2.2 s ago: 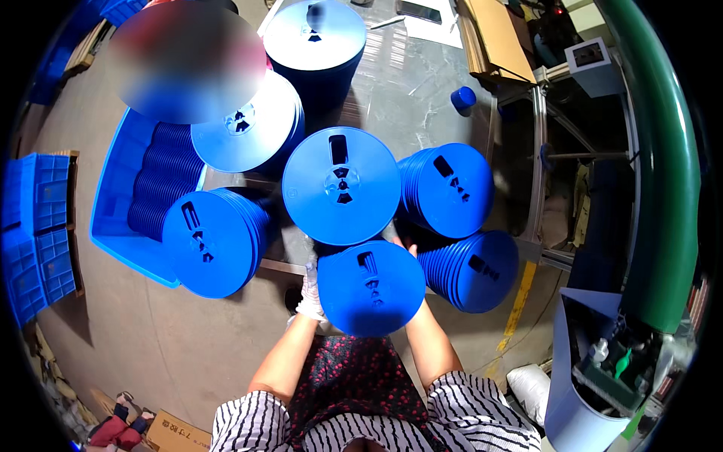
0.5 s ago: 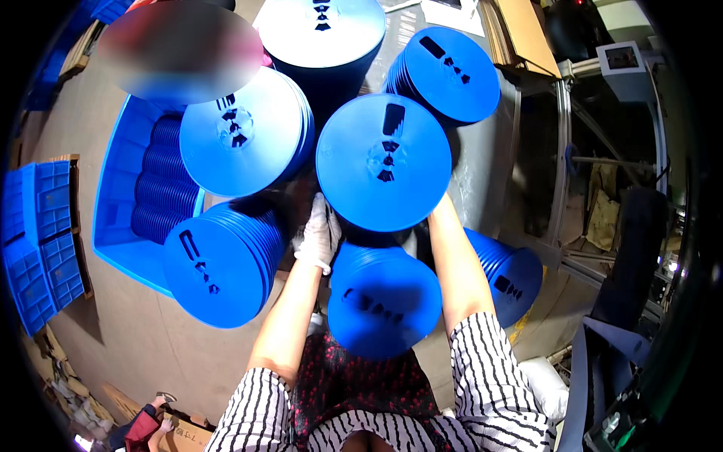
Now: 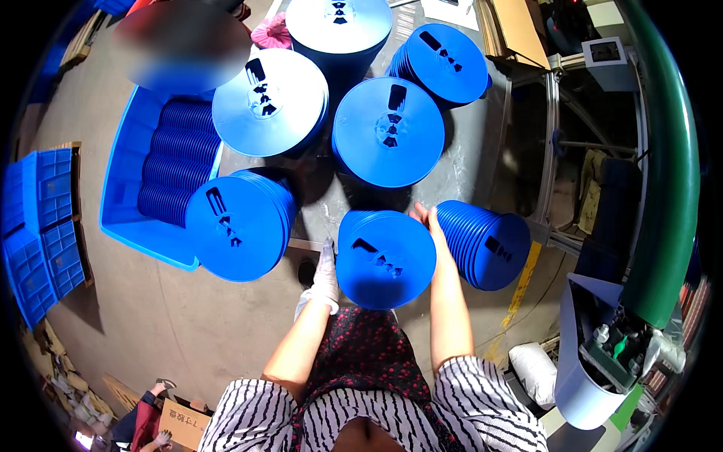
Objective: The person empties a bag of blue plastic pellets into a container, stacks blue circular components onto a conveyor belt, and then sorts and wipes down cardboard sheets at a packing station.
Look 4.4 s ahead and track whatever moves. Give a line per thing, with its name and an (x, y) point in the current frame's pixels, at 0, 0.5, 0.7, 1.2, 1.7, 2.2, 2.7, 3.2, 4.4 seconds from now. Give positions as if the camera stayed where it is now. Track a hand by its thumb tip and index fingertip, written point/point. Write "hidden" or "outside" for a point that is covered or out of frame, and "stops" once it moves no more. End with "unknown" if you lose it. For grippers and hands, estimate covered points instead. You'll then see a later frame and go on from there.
stack of blue discs: (385, 259) (351, 250) (333, 241) (331, 241) (337, 238) (362, 249) stops
stack of blue discs: (487, 247) (487, 247) (487, 247) (480, 248) (481, 169) (506, 164) stops
left hand: (331, 238)/(351, 235) (335, 254)/(332, 237) (309, 247)/(314, 236) (308, 247)/(315, 241) (306, 247)/(316, 243) (312, 278)/(322, 282) (406, 425)/(458, 379) unknown
right hand: (433, 206)/(415, 205) (401, 219)/(373, 217) (386, 207)/(363, 208) (476, 259)/(468, 246) (476, 184)/(461, 170) (467, 233)/(451, 225) (618, 361)/(622, 344) unknown

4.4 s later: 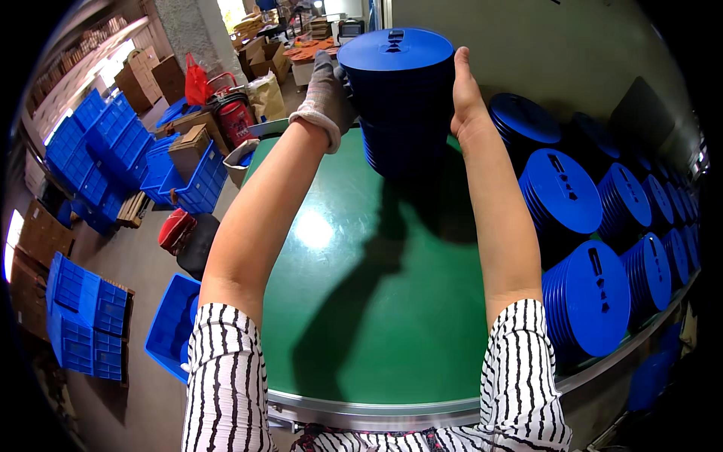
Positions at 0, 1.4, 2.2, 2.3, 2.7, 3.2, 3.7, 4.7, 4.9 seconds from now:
stack of blue discs: (398, 77) (79, 345) (114, 431) (102, 417) (100, 373) (93, 351) (84, 274) (153, 151) (165, 142)
left hand: (333, 58)/(363, 57) (63, 394)/(66, 365) unknown
right hand: (464, 46)/(442, 56) (95, 333)/(97, 320) (129, 408)/(131, 405) (120, 401)/(122, 399) (124, 371)/(125, 366) (122, 346)/(122, 336) (120, 280)/(121, 279) (197, 192)/(200, 193) (207, 191)/(213, 190)

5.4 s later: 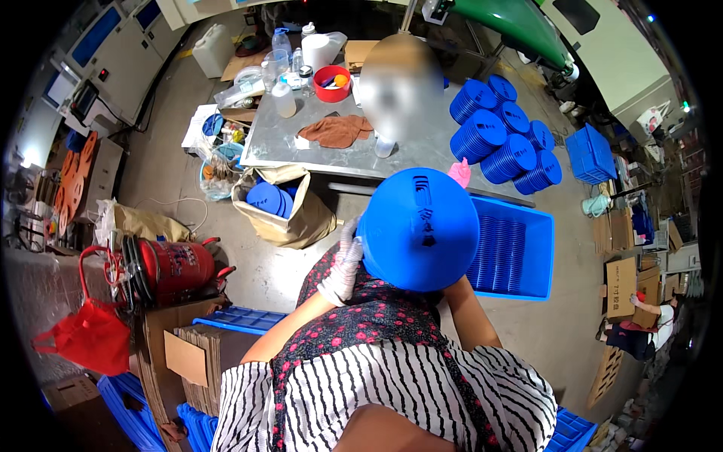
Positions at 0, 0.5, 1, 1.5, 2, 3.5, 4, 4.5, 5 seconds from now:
stack of blue discs: (419, 229) (443, 119) (421, 114) (405, 123) (405, 123) hidden hidden hidden hidden
small cardboard piece: (186, 357) (186, 357) (186, 357) (186, 357) (186, 357) (174, 387) (177, 419) (184, 379) (183, 374)
left hand: (361, 240)/(362, 218) (393, 166)/(410, 169) (399, 173)/(407, 177) (371, 215)/(370, 216) (326, 307)/(328, 310) (202, 331)/(194, 341) (207, 332)/(199, 341) (213, 337)/(207, 345) (218, 339)/(211, 348)
right hand: (449, 221)/(423, 214) (456, 157)/(437, 159) (431, 129)/(420, 134) (477, 179)/(468, 182) (334, 203)/(332, 203) (152, 370)/(160, 376) (162, 415)/(164, 417) (183, 354)/(183, 368) (185, 368)/(187, 396)

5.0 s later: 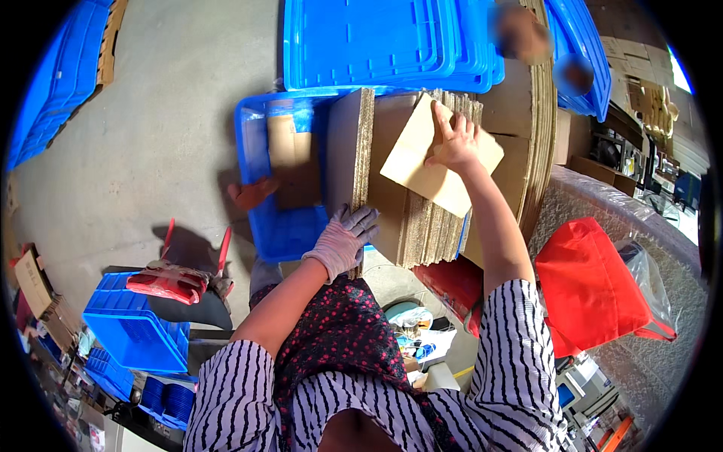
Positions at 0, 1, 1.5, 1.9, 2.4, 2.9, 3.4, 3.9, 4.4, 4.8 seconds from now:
small cardboard piece: (438, 157) (360, 216) (346, 224) (372, 247) (472, 42) (447, 175) (463, 86) (450, 140) (405, 193) (390, 140)
bunch of flat cardboard sheets: (351, 167) (345, 143) (330, 147) (342, 154) (359, 166) (359, 165) (356, 163) (353, 164) (341, 159) (334, 159)
left hand: (360, 252)/(374, 228) (354, 218)/(354, 204) (335, 214)/(332, 207) (351, 221)/(349, 208) (395, 251)/(400, 228) (395, 242)/(410, 229) (386, 240)/(397, 223) (390, 234)/(397, 225) (369, 231)/(371, 226) (355, 231)/(358, 226)
right hand: (433, 164)/(441, 104) (352, 209)/(357, 189) (343, 203)/(340, 202) (376, 237)/(394, 209) (481, 51)/(474, 32) (442, 159)/(431, 145) (472, 96)/(455, 79) (464, 155)/(447, 125) (401, 180)/(378, 163) (395, 139)/(379, 111)

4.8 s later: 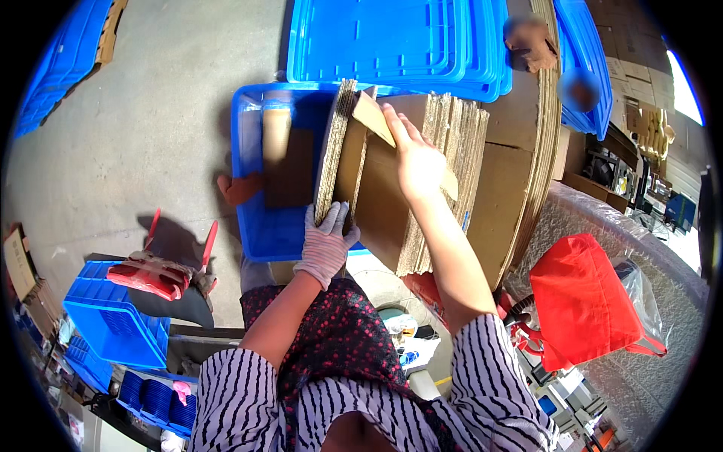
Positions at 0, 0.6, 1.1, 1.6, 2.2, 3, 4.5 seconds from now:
small cardboard piece: (398, 141) (338, 112) (300, 140) (345, 270) (345, 300) (428, 214) hidden
bunch of flat cardboard sheets: (334, 156) (293, 159) (250, 163) (235, 179) (257, 180) (283, 161) (283, 161)
left hand: (350, 234)/(354, 229) (303, 237)/(304, 228) (266, 232)/(267, 222) (252, 142)/(240, 134) (232, 127)/(232, 125) (405, 116)/(397, 110) (423, 98)/(426, 84)
right hand: (402, 141)/(389, 109) (354, 133)/(339, 104) (294, 149)/(280, 135) (339, 290)/(346, 273) (342, 313)/(352, 303) (419, 210)/(445, 196) unknown

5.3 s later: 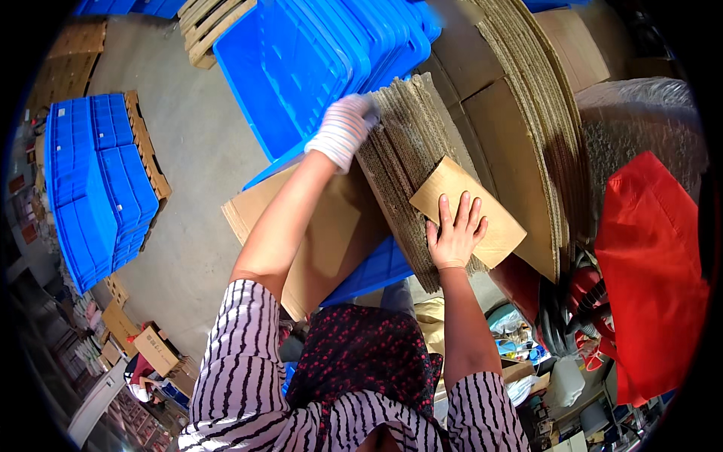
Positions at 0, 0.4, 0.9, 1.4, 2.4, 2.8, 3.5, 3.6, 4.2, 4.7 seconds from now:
small cardboard piece: (468, 211) (470, 210) (480, 203) (361, 220) (361, 220) (361, 220) hidden hidden hidden hidden
bunch of flat cardboard sheets: (315, 235) (315, 235) (315, 235) (315, 235) (287, 277) (302, 218) (369, 208) stops
left hand: (377, 118)/(373, 111) (384, 121)/(376, 118) (464, 189)/(458, 165) (481, 326)/(493, 329) (281, 324)/(290, 323) (261, 249)/(258, 251) (297, 247)/(299, 257) (293, 251)/(293, 258) (302, 304)/(295, 297) (309, 338)/(318, 337)
right hand: (430, 222)/(443, 195) (433, 222)/(445, 194) (427, 226)/(445, 192) (504, 337)/(499, 304) (391, 380)/(397, 370) (340, 387)/(344, 382) (334, 393)/(338, 387) (332, 393)/(334, 387) (328, 401)/(330, 398) (325, 340)/(330, 339)

